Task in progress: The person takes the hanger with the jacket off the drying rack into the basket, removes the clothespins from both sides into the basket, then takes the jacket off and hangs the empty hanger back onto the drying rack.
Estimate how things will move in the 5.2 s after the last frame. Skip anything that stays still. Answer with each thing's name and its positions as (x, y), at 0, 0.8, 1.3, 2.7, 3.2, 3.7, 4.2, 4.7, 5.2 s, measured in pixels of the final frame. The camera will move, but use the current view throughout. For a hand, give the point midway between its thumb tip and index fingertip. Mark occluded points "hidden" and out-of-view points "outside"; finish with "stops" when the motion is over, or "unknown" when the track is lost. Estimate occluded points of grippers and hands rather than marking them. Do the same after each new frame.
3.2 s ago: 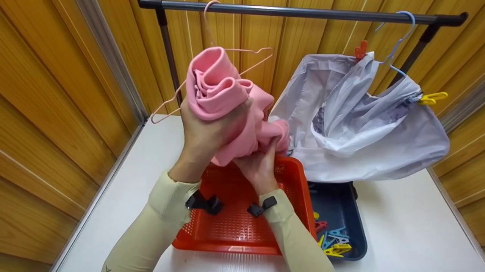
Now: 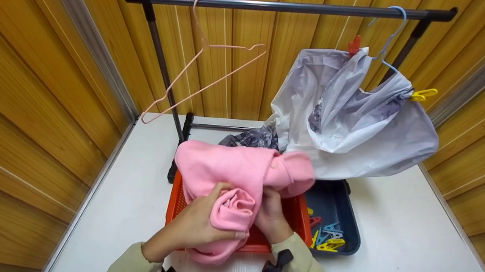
pink fleece jacket: (235, 185) (237, 174) (237, 172) (243, 190) (240, 194) stops
left hand: (246, 215) (251, 196) (260, 207) (242, 194) stops
right hand: (255, 182) (261, 186) (252, 200) (283, 162) (261, 179) (260, 194) stops

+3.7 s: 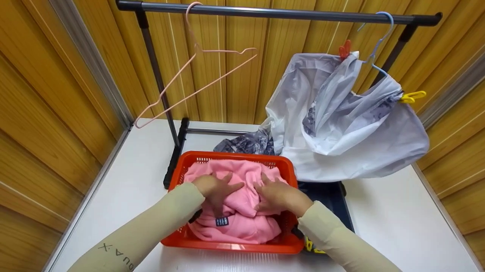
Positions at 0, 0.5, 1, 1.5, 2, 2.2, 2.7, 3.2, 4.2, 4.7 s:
left hand: (238, 203) (239, 203) (238, 204) (237, 201) (239, 198) (239, 197) (243, 195) (252, 171) (260, 164) unknown
right hand: (256, 198) (258, 198) (259, 199) (258, 196) (258, 192) (258, 191) (263, 180) (283, 158) (413, 134) unknown

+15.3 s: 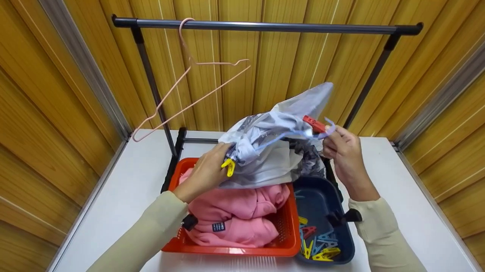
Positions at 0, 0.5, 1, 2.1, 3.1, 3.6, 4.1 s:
blue hanger: (293, 134) (290, 126) (290, 125) (292, 127) (296, 129) (299, 133) (304, 134)
red clothespin: (314, 125) (320, 132) (311, 154) (319, 183) (301, 211) stops
right hand: (329, 135) (333, 142) (325, 160) (332, 185) (324, 196) (313, 192) (299, 189)

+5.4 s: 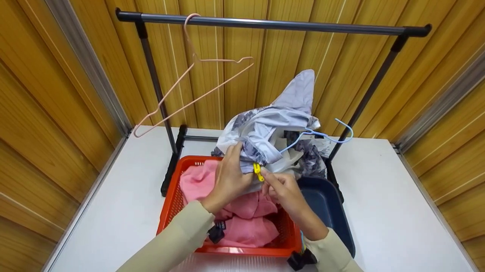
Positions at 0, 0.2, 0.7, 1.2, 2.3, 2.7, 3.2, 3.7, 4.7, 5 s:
blue hanger: (309, 132) (309, 132) (309, 132) (308, 131) (299, 120) (299, 119) (300, 120) (301, 120) (302, 125) (302, 124)
yellow clothespin: (258, 172) (258, 171) (258, 168) (258, 170) (270, 175) (291, 182) (306, 195) (305, 221) stops
right hand: (268, 186) (266, 187) (263, 186) (265, 188) (282, 196) (300, 200) (314, 208) (320, 206) (333, 126) (328, 126)

